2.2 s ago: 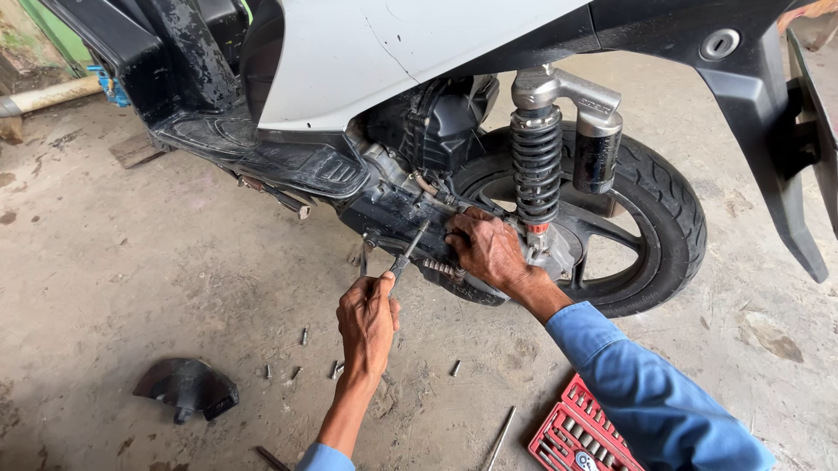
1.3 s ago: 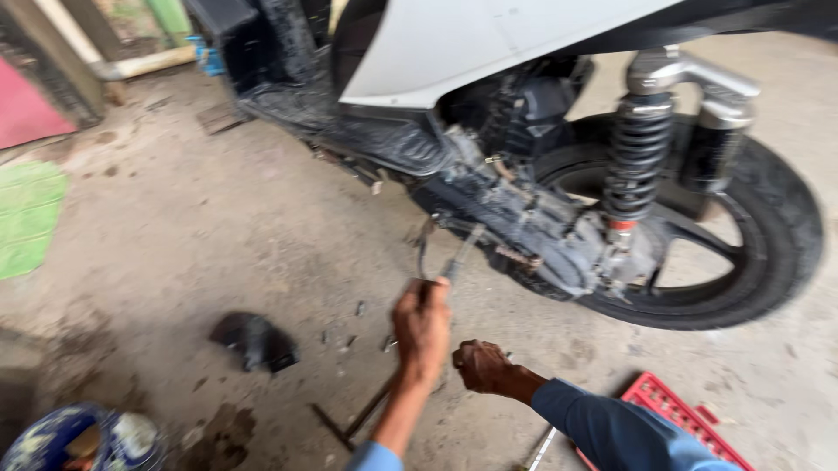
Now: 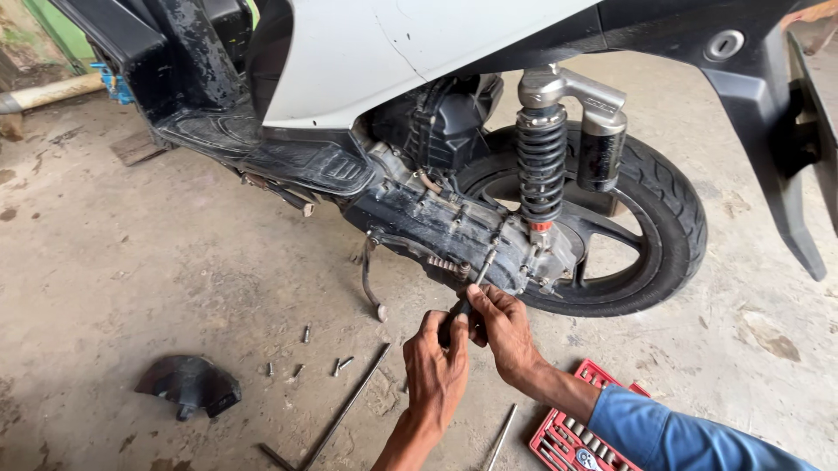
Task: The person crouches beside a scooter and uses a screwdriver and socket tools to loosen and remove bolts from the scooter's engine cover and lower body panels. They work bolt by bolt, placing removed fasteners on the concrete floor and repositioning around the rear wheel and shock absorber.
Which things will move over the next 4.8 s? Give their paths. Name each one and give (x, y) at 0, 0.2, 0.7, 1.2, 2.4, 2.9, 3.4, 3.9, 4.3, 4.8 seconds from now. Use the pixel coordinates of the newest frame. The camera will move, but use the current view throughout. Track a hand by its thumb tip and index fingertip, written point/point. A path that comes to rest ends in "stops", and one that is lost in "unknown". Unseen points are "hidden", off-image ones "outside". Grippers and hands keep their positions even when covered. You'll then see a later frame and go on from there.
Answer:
black-handled socket driver: (467, 297) (473, 289) (476, 284) (474, 282) (465, 282) (468, 284) (465, 279) (468, 281) (469, 279) (472, 272)
left hand: (463, 316)/(461, 328) (476, 308)/(468, 321) (478, 305)/(469, 316) (474, 308)/(459, 297) (443, 284)/(468, 306) (470, 299)/(457, 309) (448, 276)/(456, 306) (469, 297)/(459, 303) (468, 293)/(454, 298) (460, 290)/(464, 303)
right hand: (475, 288)/(464, 303) (480, 280)/(470, 292) (482, 275)/(466, 287) (484, 272)/(471, 285) (469, 275)/(460, 290) (467, 275)/(473, 290) (470, 271)/(468, 285) (473, 267)/(469, 285) (469, 266)/(468, 282) (481, 259)/(467, 264)

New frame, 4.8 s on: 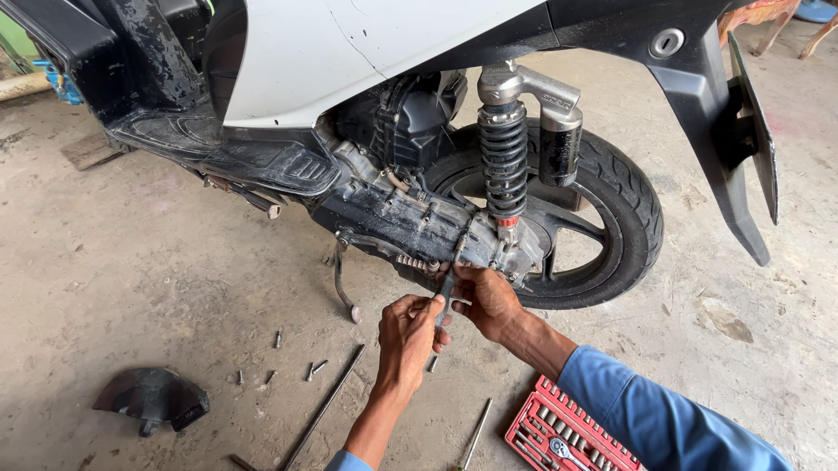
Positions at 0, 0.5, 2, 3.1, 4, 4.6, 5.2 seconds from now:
left hand: (438, 297)/(443, 311) (454, 307)/(433, 302) (444, 296)/(444, 305) stops

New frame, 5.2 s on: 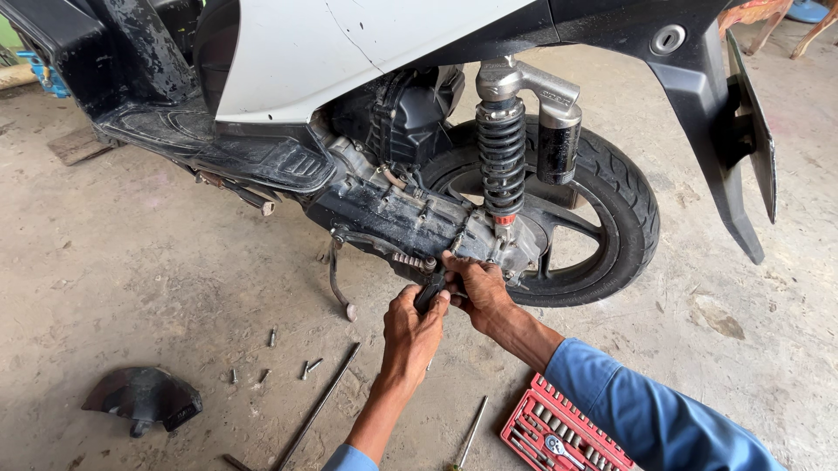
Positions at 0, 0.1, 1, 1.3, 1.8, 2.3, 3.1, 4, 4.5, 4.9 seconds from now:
black-handled socket driver: (439, 276) (439, 276) (441, 277) (439, 278) (441, 278) (432, 280) (421, 274) stops
left hand: (445, 292)/(443, 303) (446, 293)/(443, 305) (444, 294)/(442, 300) (447, 295)/(441, 300) (441, 290)/(442, 294) (436, 294)/(433, 309) (426, 286)/(422, 296) stops
right hand: (445, 256)/(451, 271) (450, 257)/(450, 270) (452, 259)/(445, 264) (448, 253)/(453, 273) (452, 254)/(447, 268) (462, 253)/(466, 245) (463, 247)/(459, 239) (461, 264)/(457, 235) (461, 267)/(455, 238) (462, 250)/(458, 242)

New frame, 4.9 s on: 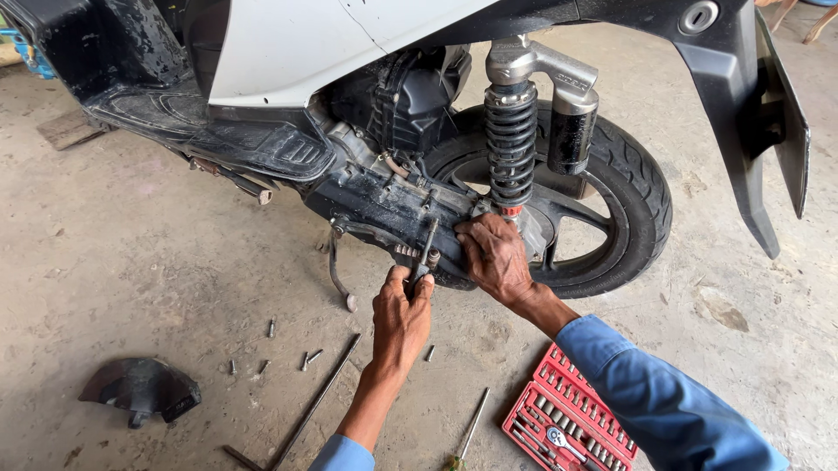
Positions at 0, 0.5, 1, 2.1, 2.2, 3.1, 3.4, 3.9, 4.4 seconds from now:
black-handled socket driver: (423, 263) (423, 263) (425, 265) (431, 279) (432, 278) (421, 284) (420, 283) (420, 285) (432, 293)
steel cover bolt: (471, 216) hidden hidden (397, 366) stops
left hand: (430, 277)/(424, 284) (430, 277)/(421, 283) (432, 278)/(422, 281) (437, 291)/(426, 295) (435, 295)/(426, 296) (426, 296)/(417, 301) (424, 296)/(415, 298) (425, 299)/(414, 303) (435, 309)/(424, 313)
right hand: (464, 239)/(460, 230) (449, 345)/(430, 334) (424, 375)/(418, 370) (456, 352)/(462, 346) (438, 386)/(441, 385) (434, 351)/(436, 364) (433, 353)/(441, 368) (418, 351)/(442, 361) (393, 347)/(393, 348)

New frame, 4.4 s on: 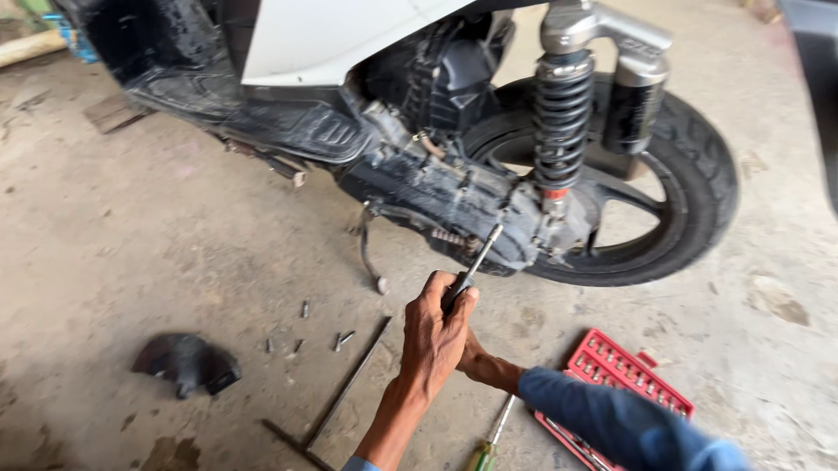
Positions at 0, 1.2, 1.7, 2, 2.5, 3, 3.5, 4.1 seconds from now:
black-handled socket driver: (469, 275) (520, 281) stops
left hand: (472, 291)/(460, 295) (528, 305)/(511, 297) (532, 313)/(499, 307) (506, 293)/(507, 320) (524, 301)/(504, 304) (502, 284)/(507, 306) (524, 298)/(509, 302) (528, 303)/(507, 303)
right hand: (425, 327)/(425, 327) (522, 272)/(508, 283) (512, 269)/(524, 283) (524, 263)/(510, 275) (516, 265)/(521, 275) (523, 264)/(508, 274) (515, 262)/(524, 280) (513, 263)/(522, 275)

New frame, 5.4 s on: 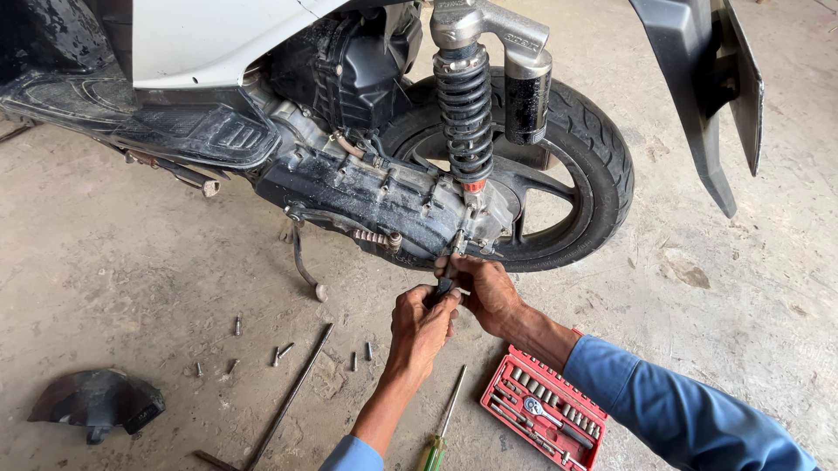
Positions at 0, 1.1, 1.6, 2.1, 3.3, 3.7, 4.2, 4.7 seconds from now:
black-handled socket driver: (448, 275) (447, 274) (448, 273) (441, 278) (416, 263) (434, 293) (442, 298) (442, 299)
steel cover bolt: (462, 232) (462, 232) (462, 232) (466, 237) hidden (370, 344) stops
left hand: (457, 292)/(454, 308) (459, 291)/(454, 308) (462, 290)/(453, 299) (447, 289)/(449, 307) (423, 273)/(409, 273) (439, 309)/(425, 313) (448, 315)/(437, 321) (454, 321)/(429, 309)
right hand: (458, 258)/(445, 268) (451, 257)/(442, 268) (443, 257)/(458, 270) (474, 237)/(463, 250) (393, 346)/(398, 340) (445, 291)/(433, 294) (453, 275)/(439, 284) (453, 269)/(445, 279)

